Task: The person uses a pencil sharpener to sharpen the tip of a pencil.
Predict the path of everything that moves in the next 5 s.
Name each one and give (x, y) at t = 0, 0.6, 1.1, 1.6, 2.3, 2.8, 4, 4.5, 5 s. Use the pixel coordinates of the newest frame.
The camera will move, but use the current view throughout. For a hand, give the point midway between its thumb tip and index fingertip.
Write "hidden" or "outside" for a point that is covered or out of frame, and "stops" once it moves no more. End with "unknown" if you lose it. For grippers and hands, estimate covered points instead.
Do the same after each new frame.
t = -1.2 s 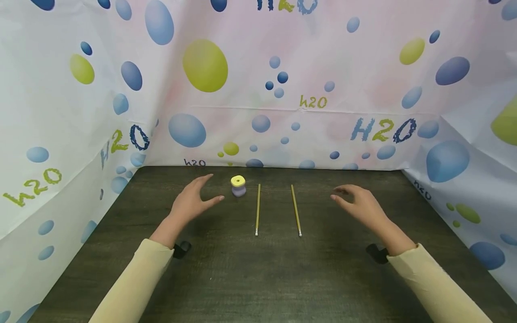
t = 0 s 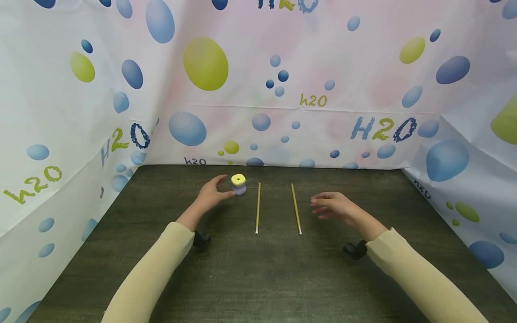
yellow pencil with white eraser: (296, 209) (296, 209) (296, 209) (296, 209) (296, 209) (296, 209) (300, 197) (306, 190) (308, 185)
left hand: (229, 183) (233, 183) (235, 182) (236, 182) (237, 183) (237, 183) (236, 183) (240, 180) (237, 176)
right hand: (312, 201) (307, 200) (301, 203) (298, 205) (295, 210) (294, 210) (299, 198) (306, 190) (308, 186)

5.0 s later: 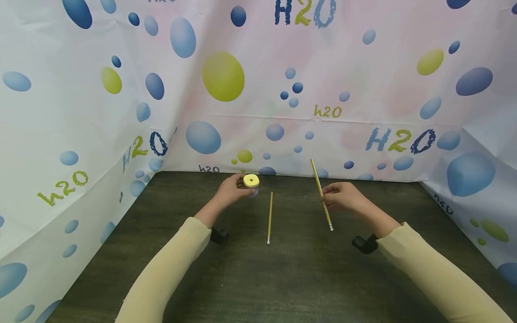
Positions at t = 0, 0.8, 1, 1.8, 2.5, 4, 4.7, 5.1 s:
purple pencil sharpener with yellow lid: (250, 185) (247, 188) (248, 189) (252, 196) (255, 207) (262, 223) (263, 221) (264, 226)
yellow pencil with white eraser: (322, 195) (326, 199) (327, 201) (324, 211) (318, 217) (312, 228) stops
left hand: (250, 184) (246, 188) (247, 189) (251, 197) (256, 208) (268, 225) stops
right hand: (321, 196) (326, 201) (326, 204) (324, 214) (320, 223) (310, 230) (309, 224) (303, 226)

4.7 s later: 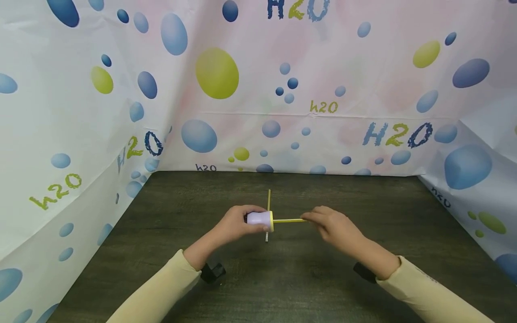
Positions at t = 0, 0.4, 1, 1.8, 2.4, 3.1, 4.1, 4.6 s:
right hand: (306, 221) (300, 224) (298, 235) (304, 221) (302, 229) (302, 217) (310, 221) (299, 223)

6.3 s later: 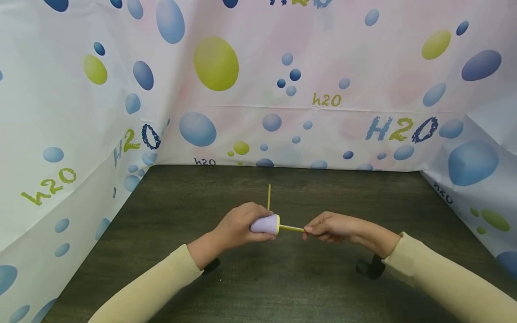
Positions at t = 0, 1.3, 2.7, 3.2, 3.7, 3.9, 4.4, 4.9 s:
purple pencil sharpener with yellow lid: (266, 225) (258, 212) (261, 219) (268, 221) (263, 222) (263, 219) (262, 219) (260, 216)
yellow pencil with white eraser: hidden (306, 214) (310, 216) (312, 226) (311, 216) (310, 215) (308, 225) (308, 215)
left hand: (271, 224) (265, 214) (268, 217) (274, 224) (270, 219) (271, 217) (269, 223) (267, 215)

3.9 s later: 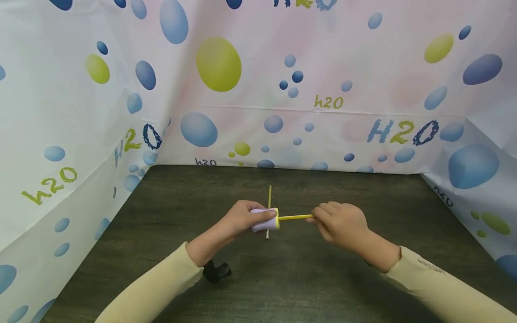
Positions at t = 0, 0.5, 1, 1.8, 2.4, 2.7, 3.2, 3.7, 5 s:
yellow pencil with white eraser: (313, 216) (309, 226) (310, 217) (311, 216) (308, 230) (308, 216) (312, 219) (312, 232) (312, 223)
right hand: (311, 220) (305, 233) (305, 218) (307, 216) (307, 234) (300, 216) (307, 221) (305, 236) (303, 227)

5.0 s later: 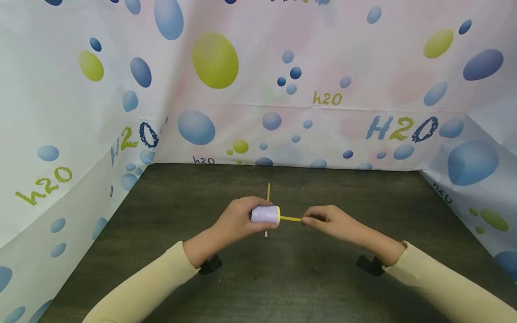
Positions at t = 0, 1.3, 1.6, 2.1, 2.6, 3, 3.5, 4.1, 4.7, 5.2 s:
yellow pencil with white eraser: (311, 222) (311, 217) (310, 209) (311, 214) (311, 210) (313, 212) (310, 227) (309, 207) (311, 227) (310, 206)
left hand: (272, 218) (272, 214) (269, 210) (271, 214) (272, 210) (272, 212) (273, 221) (267, 207) (273, 220) (269, 207)
right hand: (302, 225) (302, 222) (306, 211) (304, 220) (300, 216) (306, 213) (306, 230) (303, 209) (308, 231) (305, 209)

